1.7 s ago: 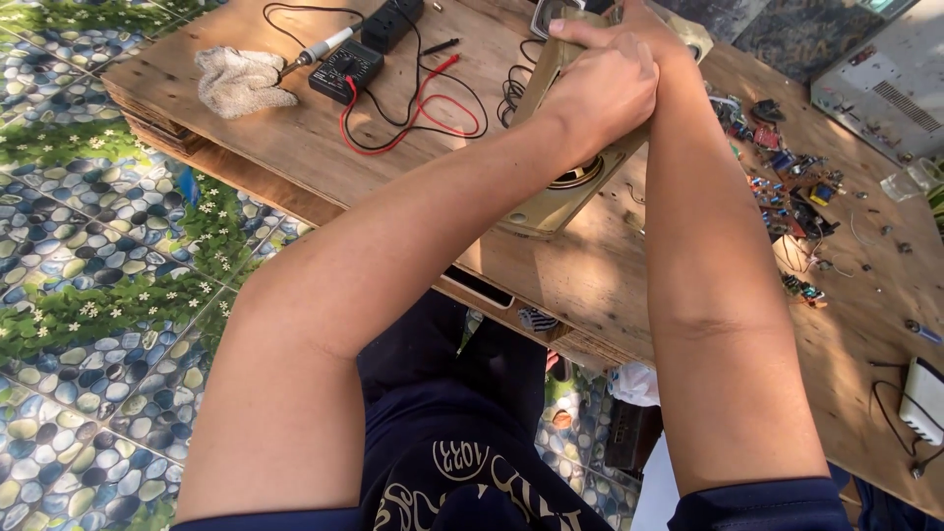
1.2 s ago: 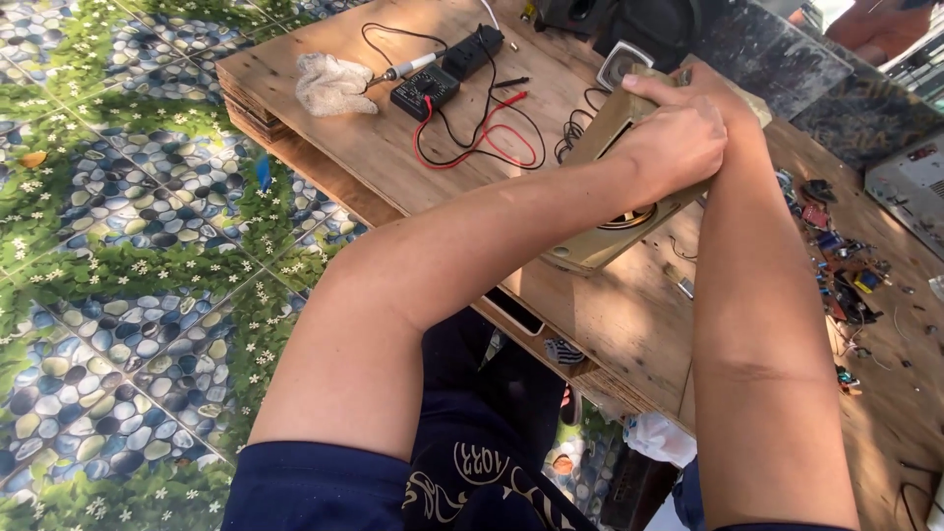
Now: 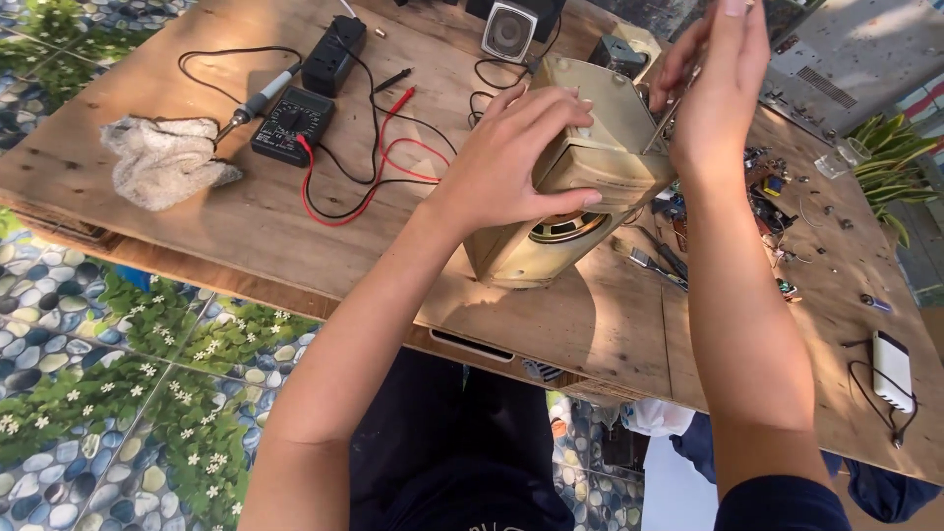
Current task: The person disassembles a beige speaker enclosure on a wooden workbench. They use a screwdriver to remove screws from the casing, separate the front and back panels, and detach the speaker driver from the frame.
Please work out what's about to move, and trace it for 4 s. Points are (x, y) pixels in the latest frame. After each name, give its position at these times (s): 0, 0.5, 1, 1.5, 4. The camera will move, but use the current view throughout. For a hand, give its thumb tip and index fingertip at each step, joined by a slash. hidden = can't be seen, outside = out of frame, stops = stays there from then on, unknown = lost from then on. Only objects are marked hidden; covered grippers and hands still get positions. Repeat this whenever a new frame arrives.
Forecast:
beige speaker enclosure: (568, 184) (579, 178) (583, 204) stops
metal screwdriver: (671, 111) (728, 143) (722, 204) (700, 232) (737, 112)
left hand: (600, 203)/(591, 127) (607, 200)/(585, 133) (610, 202)/(587, 141) (615, 200)/(587, 140) (602, 252)/(579, 142)
right hand: (726, 7)/(694, 37) (815, 119)/(752, 126) (773, 221)/(733, 206) (723, 250)/(703, 231) (726, 79)/(708, 66)

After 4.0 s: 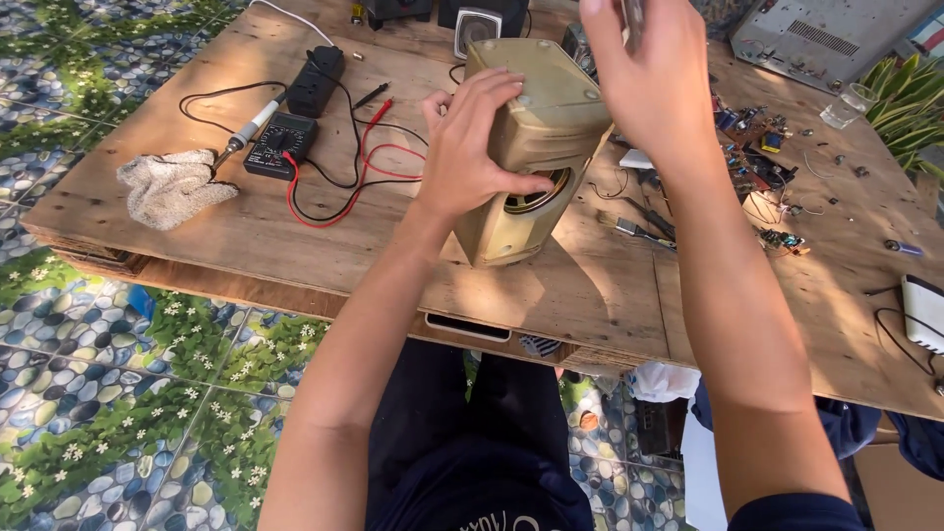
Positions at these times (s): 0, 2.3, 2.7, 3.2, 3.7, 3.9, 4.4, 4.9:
beige speaker enclosure: (531, 150) (521, 157) (509, 154) (516, 209) (516, 182) (515, 180) (510, 174) (472, 182)
metal screwdriver: (631, 22) (580, 224) (568, 210) (540, 149) (640, 169) (611, 201) (603, 248) (563, 255)
right hand: outside (535, 233)/(557, 218) (537, 203)/(558, 203) (527, 187)/(542, 171) (611, 178)/(616, 151) (588, 204)/(591, 169) (582, 243)/(584, 222) (525, 273)/(498, 246)

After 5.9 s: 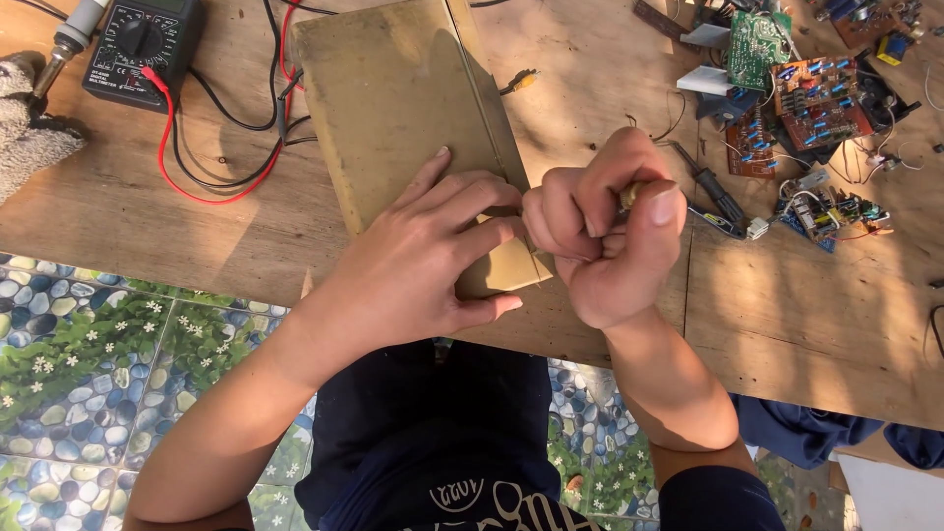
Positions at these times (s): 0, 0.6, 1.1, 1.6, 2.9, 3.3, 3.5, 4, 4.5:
beige speaker enclosure: (413, 133) (409, 131) (412, 123) (427, 136) (410, 140) (410, 124) (411, 120) (410, 103) (415, 103)
metal screwdriver: (619, 199) (552, 178) (475, 286) (539, 251) hidden hidden (527, 253) (513, 252) (518, 255)
left hand: (518, 306)/(510, 244) (510, 297)/(499, 252) (493, 271)/(522, 196) (496, 284)/(526, 179) (490, 279)/(512, 171) (486, 257)/(516, 171) (475, 255)/(518, 170) (478, 237)/(514, 174) (471, 250)/(516, 177)
right hand: (655, 189)/(598, 216) (593, 165)/(548, 204) (474, 287)/(462, 294) (493, 331)/(515, 346) (474, 294)/(493, 325) (470, 306)/(499, 322) (440, 320)/(467, 328) (409, 337)/(450, 346) (441, 344)/(465, 350)

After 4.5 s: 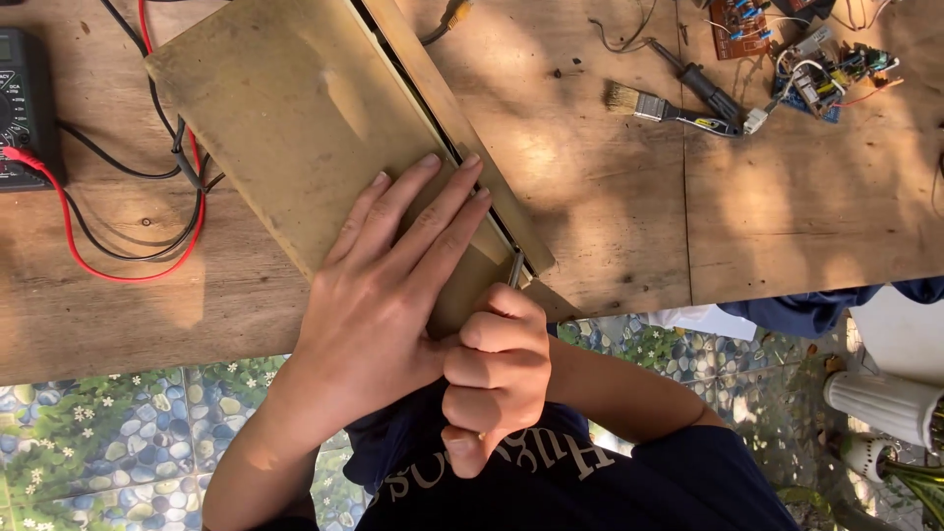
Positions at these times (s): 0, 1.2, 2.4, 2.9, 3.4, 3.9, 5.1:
beige speaker enclosure: (342, 140) (360, 155) (339, 163) (312, 166) (332, 169) (344, 167) (317, 156)
metal screwdriver: (512, 283) (564, 257) (530, 224) (496, 207) (518, 160) (522, 157) (513, 129)
left hand: (459, 287)/(488, 198) (496, 320)/(500, 214) (523, 357)/(458, 219) (464, 324)/(408, 209) (470, 329)/(407, 210) (441, 337)/(402, 194) (402, 339)/(411, 219)
right hand: (456, 419)/(481, 400) (528, 267)/(494, 190) (520, 318)/(431, 181) (475, 329)/(409, 186) (467, 286)/(426, 193) (475, 301)/(428, 199) (477, 307)/(405, 190)

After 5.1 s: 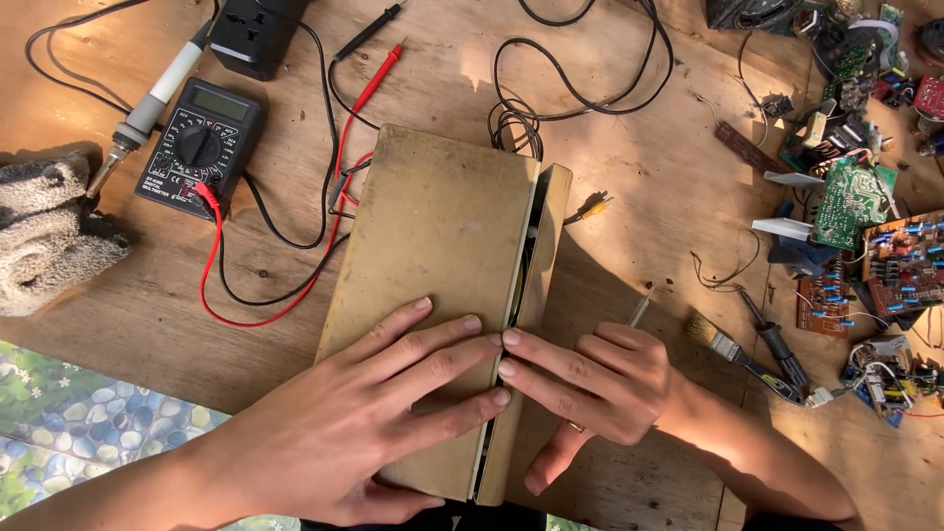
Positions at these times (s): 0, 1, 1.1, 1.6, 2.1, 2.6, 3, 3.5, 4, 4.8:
metal screwdriver: (617, 354) (587, 299) (589, 296) (594, 288) (594, 291) (589, 302) (612, 294) (628, 307) (607, 289) (607, 304)
left hand: (442, 502)/(503, 401) (453, 510)/(500, 397) (448, 517)/(472, 402) (464, 466)/(465, 419) (459, 451)/(479, 415) (460, 487)/(486, 437) (462, 490)/(516, 422) (471, 496)/(525, 423) (484, 479)/(492, 438) (509, 446)/(524, 436)
right hand: (521, 497)/(503, 364) (531, 455)/(519, 366) (528, 455)/(522, 370) (516, 455)/(523, 378) (526, 453)/(509, 370) (524, 454)/(527, 367) (525, 460)/(521, 362) (530, 477)/(534, 358) (549, 496)/(570, 379) (549, 478)/(587, 383)

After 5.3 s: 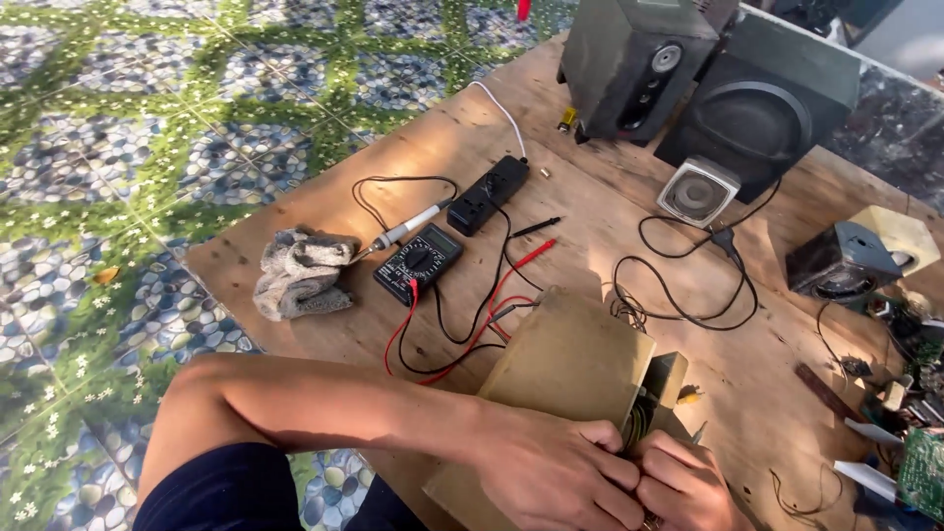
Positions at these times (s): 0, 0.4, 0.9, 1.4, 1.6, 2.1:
beige speaker enclosure: (568, 406) (565, 421) (556, 422) (548, 447) (540, 452) (540, 444)
metal screwdriver: (649, 522) (657, 520) (667, 518) (656, 514) (673, 519) hidden
left hand: outside/(590, 524) outside/(562, 519) outside/(565, 529) (583, 522)/(596, 511) (565, 433)/(562, 377) (611, 501)/(555, 322)
right hand: (633, 486)/(656, 506) (705, 441)/(728, 474) outside/(649, 492) (595, 525)/(625, 488) (629, 479)/(646, 473) (616, 498)/(585, 467)

